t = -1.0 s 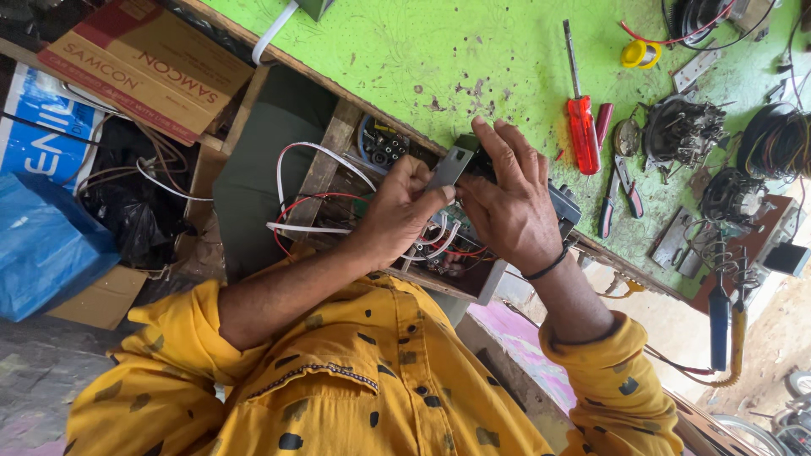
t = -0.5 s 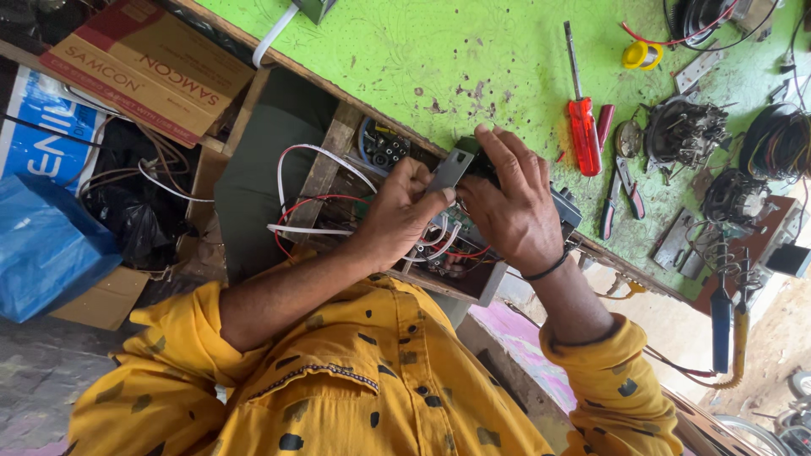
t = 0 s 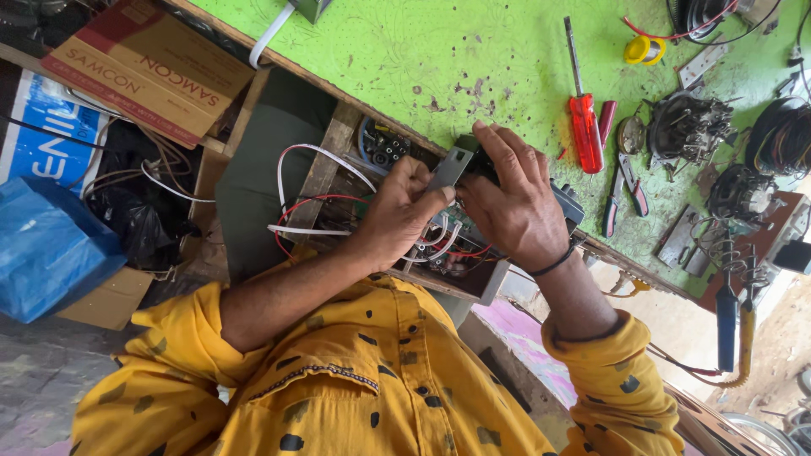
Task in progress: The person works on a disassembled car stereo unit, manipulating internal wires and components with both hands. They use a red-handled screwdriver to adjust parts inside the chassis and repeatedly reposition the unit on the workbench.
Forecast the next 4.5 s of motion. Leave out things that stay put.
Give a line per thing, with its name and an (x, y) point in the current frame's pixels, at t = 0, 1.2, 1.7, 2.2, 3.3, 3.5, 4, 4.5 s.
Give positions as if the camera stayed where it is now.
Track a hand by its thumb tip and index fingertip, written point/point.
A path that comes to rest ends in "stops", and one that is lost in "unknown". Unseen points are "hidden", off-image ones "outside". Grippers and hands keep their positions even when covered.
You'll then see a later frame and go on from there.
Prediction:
black and grey car stereo unit: (497, 205) (500, 207) (500, 207) (501, 209) (475, 218) (472, 220) (458, 226) (456, 225)
left hand: (449, 191)/(432, 184) (453, 193)/(435, 185) (452, 194)/(435, 186) (438, 178)/(441, 178) (410, 185)/(421, 188) (402, 187)/(416, 187) (393, 189)/(405, 187) (392, 194)/(398, 192)
right hand: (464, 198)/(470, 182) (490, 205)/(470, 180) (474, 202)/(469, 183) (443, 246)/(484, 196) (446, 235)/(447, 197) (443, 234)/(444, 194) (426, 238)/(430, 202) (425, 236)/(428, 199)

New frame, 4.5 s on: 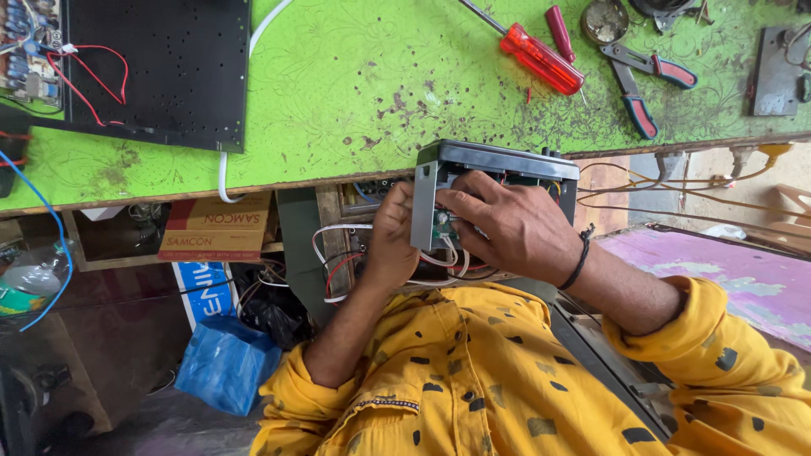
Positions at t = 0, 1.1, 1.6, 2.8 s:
left hand: (422, 203)/(428, 198) (421, 180)/(430, 163) (424, 175)/(441, 167) (436, 197)/(444, 189)
right hand: (459, 230)/(443, 196) (464, 214)/(444, 177) (469, 209)/(449, 176) (474, 227)/(459, 194)

